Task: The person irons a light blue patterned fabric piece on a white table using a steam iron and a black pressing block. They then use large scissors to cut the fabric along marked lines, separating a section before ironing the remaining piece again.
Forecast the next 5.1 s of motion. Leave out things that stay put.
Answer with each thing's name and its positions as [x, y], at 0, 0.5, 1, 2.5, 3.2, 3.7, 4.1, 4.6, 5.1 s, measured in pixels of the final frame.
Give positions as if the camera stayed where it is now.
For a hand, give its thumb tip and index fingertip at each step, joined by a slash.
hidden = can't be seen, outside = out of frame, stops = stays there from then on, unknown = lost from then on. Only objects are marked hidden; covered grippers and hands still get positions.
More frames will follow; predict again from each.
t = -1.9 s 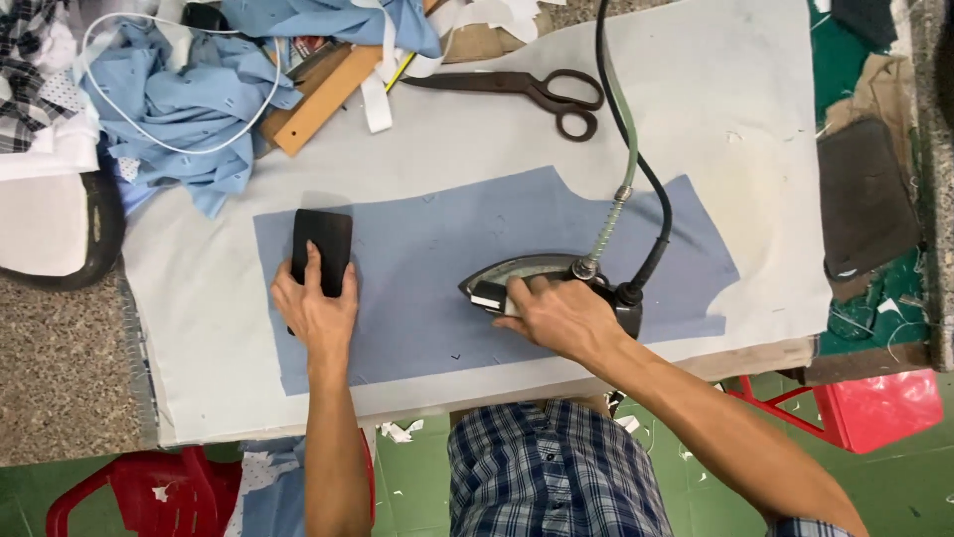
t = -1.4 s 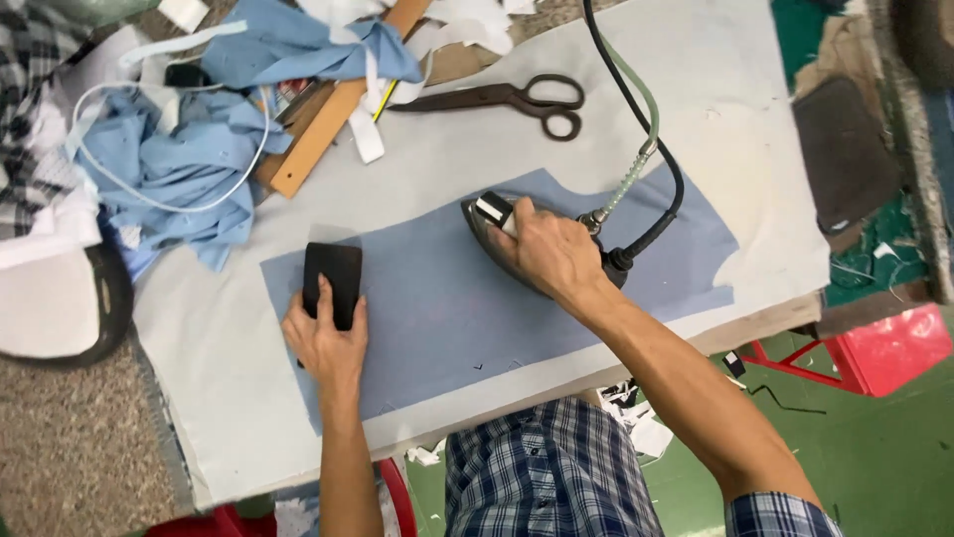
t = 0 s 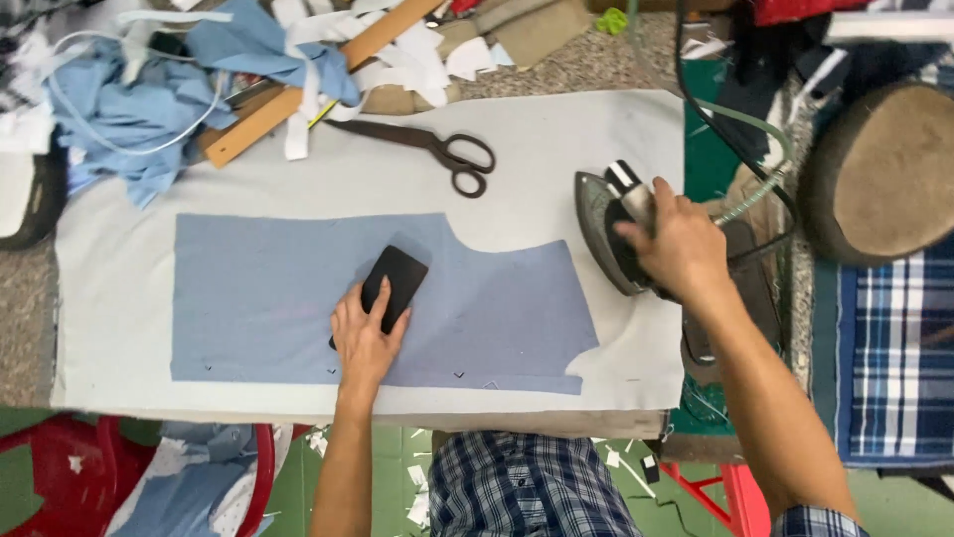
steam iron: [623, 236] [396, 278] [146, 257] [603, 287] [639, 263] [625, 261] [427, 382] [296, 400] [401, 401]
black pressing block: [382, 297] [222, 304] [159, 303] [486, 330] [522, 252] [328, 348] [227, 373] [181, 371] [286, 371]
left hand: [407, 311]/[387, 281] [253, 301]/[219, 287] [188, 295]/[151, 286] [491, 359]/[517, 308] [533, 276]/[542, 222] [303, 380]/[346, 321] [237, 400]/[246, 349] [194, 397]/[199, 348] [293, 398]/[310, 350]
right hand: [618, 233]/[657, 184] [392, 276]/[406, 239] [128, 253]/[160, 227] [588, 244]/[613, 249] [624, 221]/[647, 219] [624, 216]/[648, 225] [413, 385]/[425, 340] [268, 413]/[291, 377] [356, 410]/[386, 394]

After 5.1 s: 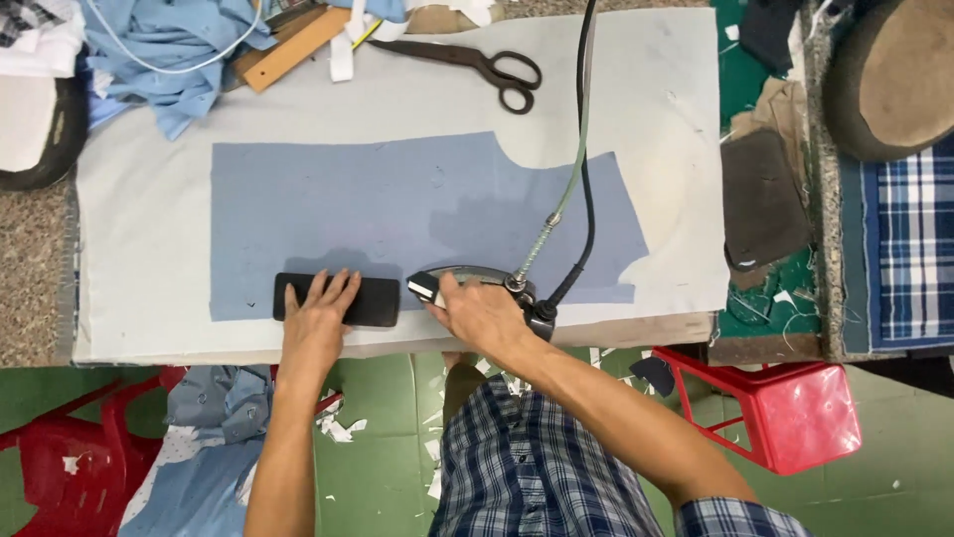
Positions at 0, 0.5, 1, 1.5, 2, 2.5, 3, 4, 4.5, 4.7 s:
steam iron: [477, 298] [594, 278] [610, 268] [626, 264] [637, 238] [654, 143] [663, 130] stops
black pressing block: [337, 300] [492, 278] [506, 277] [508, 277] [539, 283] [612, 264] [290, 273] [135, 266] stops
large dark scissors: [470, 58] [470, 58] [470, 58] [470, 58] [470, 58] [470, 58] [470, 58] [485, 141] [545, 244] [543, 277]
light blue patterned fabric panel: [420, 231] [420, 231] [420, 231] [420, 231] [420, 231] [420, 231] [420, 231] [420, 231] [456, 229] [473, 227]
left hand: [345, 328]/[360, 277] [499, 306]/[515, 270] [512, 307]/[528, 272] [513, 309]/[529, 271] [546, 313]/[568, 278] [624, 293]/[644, 257] [316, 284]/[285, 252] [249, 301]/[237, 314] [413, 261]/[415, 248] [444, 286]/[445, 275]
right hand: [430, 313]/[455, 300] [571, 251]/[597, 262] [616, 232]/[632, 252] [634, 231]/[651, 250] [630, 202]/[651, 210] [649, 102]/[675, 105] [563, 102]/[538, 75] [490, 185]/[509, 169] [553, 293]/[548, 292] [549, 328]/[544, 319]

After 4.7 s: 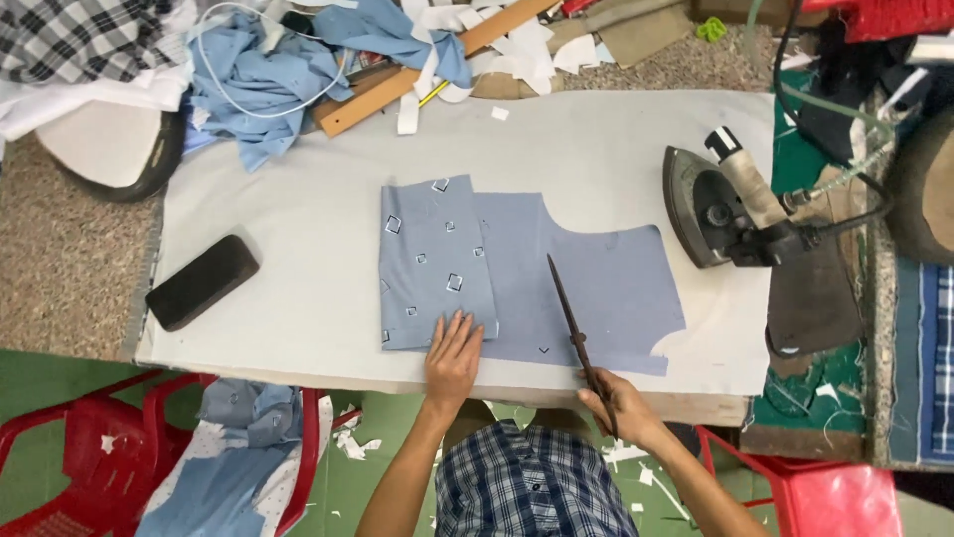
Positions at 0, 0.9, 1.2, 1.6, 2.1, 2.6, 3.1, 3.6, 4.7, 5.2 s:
large dark scissors: [578, 342] [526, 430] [507, 409] [501, 403] [497, 387] [499, 385] [501, 386] [496, 368] [493, 344] [493, 318]
left hand: [480, 337]/[483, 328] [480, 349]/[467, 308] [481, 342]/[482, 320] [484, 341]/[487, 333] [485, 344]/[489, 336] [484, 342]/[488, 336] [485, 344]/[489, 335] [482, 342]/[486, 335] stops
right hand: [579, 393]/[575, 380] [526, 489]/[526, 484] [505, 460]/[498, 455] [495, 450]/[493, 447] [487, 436]/[489, 434] [490, 429]/[491, 431] [493, 433]/[494, 433] [484, 414]/[487, 415] [485, 388]/[486, 389] [481, 357]/[486, 375]

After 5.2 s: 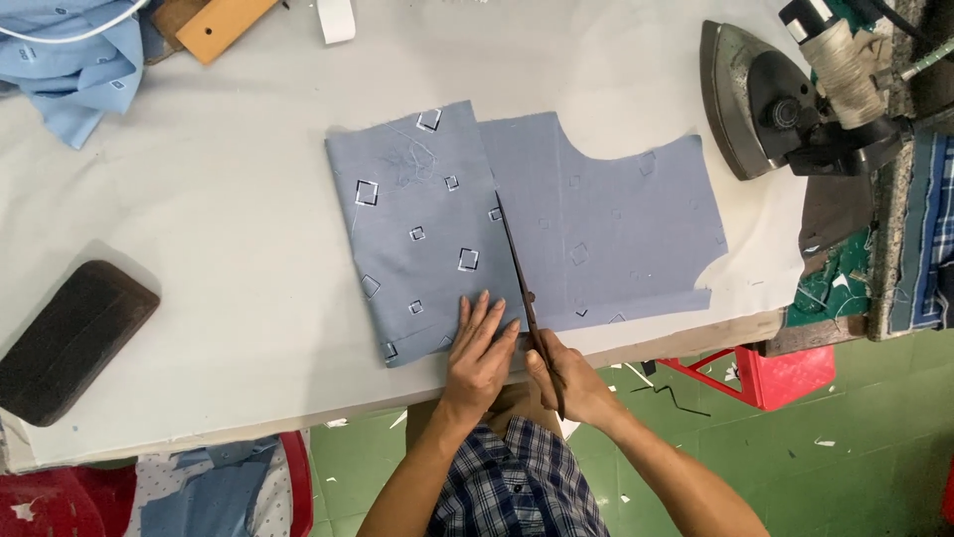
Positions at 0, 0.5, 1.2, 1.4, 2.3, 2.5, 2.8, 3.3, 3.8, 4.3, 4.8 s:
large dark scissors: [529, 301] [522, 271] [514, 245] [514, 247] [548, 218] [583, 168] [601, 85] [589, 55] [615, 107] [616, 391] [559, 418]
left hand: [513, 333]/[521, 320] [513, 331]/[520, 324] [509, 332]/[516, 328] [509, 333]/[515, 329] [525, 335]/[520, 320] [467, 231]/[460, 229] [396, 149]/[391, 157] outside [490, 353]/[440, 325] [571, 408]/[567, 379] [515, 363]/[491, 311]
right hand: [524, 353]/[526, 366] [522, 316]/[521, 338] [517, 288]/[514, 313] [515, 290]/[517, 318] [563, 254]/[543, 278] [584, 215]/[585, 223] [589, 151]/[618, 125] [585, 117]/[612, 71] [609, 177]/[627, 146] [623, 453]/[597, 436] [565, 477]/[544, 461]

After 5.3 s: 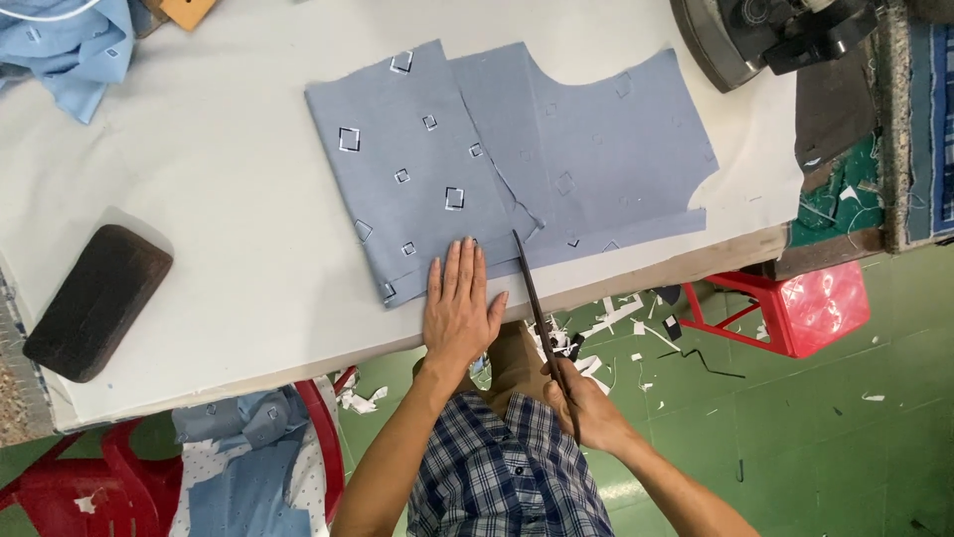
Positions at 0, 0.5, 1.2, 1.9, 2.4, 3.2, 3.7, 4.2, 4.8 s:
black pressing block: [98, 303] [98, 303] [98, 303] [109, 300] [140, 112] [141, 87] stops
large dark scissors: [543, 331] [625, 304] outside stops
light blue patterned fabric panel: [504, 170] [504, 170] [504, 170] [504, 170] [504, 170] [512, 171] [509, 173] [468, 172] [480, 202]
thin blue fabric trimming: [510, 189] [510, 189] [510, 189] [636, 232] hidden hidden hidden hidden hidden
left hand: [508, 295]/[480, 248] [511, 295]/[483, 252] [503, 295]/[492, 276] [209, 300]/[125, 307] [257, 149]/[183, 114] [443, 275]/[441, 262] [304, 246]/[300, 245] [298, 314]/[259, 292] [277, 350]/[279, 329]
right hand: [545, 382]/[539, 382] [596, 361]/[597, 337] [589, 43]/outside [671, 271]/[671, 271] [626, 345]/[636, 319] [600, 268]/[605, 236] [599, 268]/[620, 218] [601, 272]/[631, 210] [632, 288]/[646, 241]

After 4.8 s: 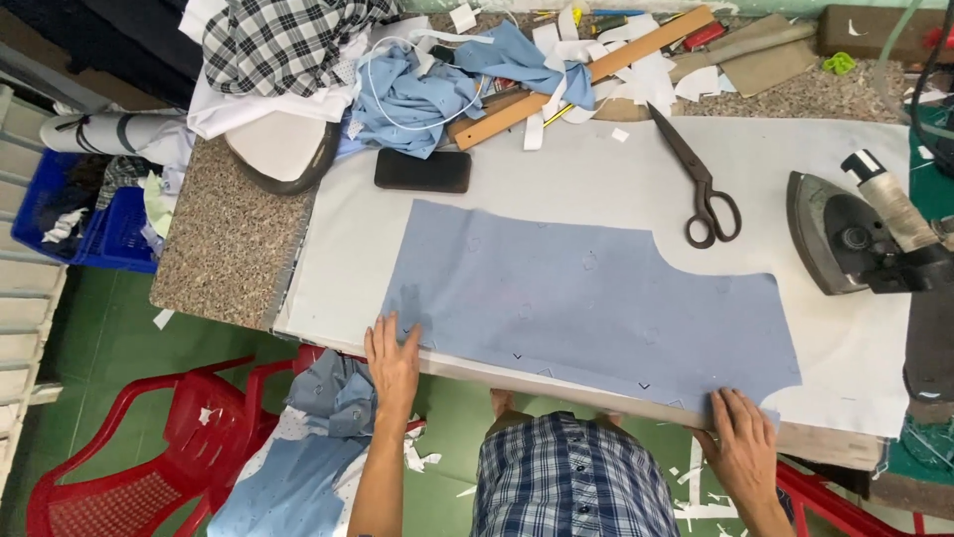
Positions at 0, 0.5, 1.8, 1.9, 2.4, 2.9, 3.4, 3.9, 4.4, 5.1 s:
steam iron: [844, 234] [844, 234] [844, 234] [844, 234] [844, 234] [849, 230] [752, 278] [479, 263] [391, 240] [466, 268]
light blue patterned fabric panel: [584, 307] [583, 312] [550, 337] [546, 338] [529, 330] stops
left hand: [408, 339]/[417, 326] [407, 346]/[416, 334] [481, 280]/[472, 254] [496, 290]/[489, 258] [574, 301]/[556, 263] [846, 415]/[853, 373] [610, 307]/[595, 269] [389, 272]/[369, 257] [384, 277]/[353, 264] [393, 278]/[359, 268]
right hand: [693, 432]/[716, 393] [690, 427]/[699, 394] [669, 319]/[688, 294] [636, 322]/[654, 294] [863, 325]/[900, 311] [887, 247]/[904, 204] [751, 271]/[774, 254] [446, 259]/[471, 246] [353, 231]/[381, 221] [423, 252]/[455, 244]

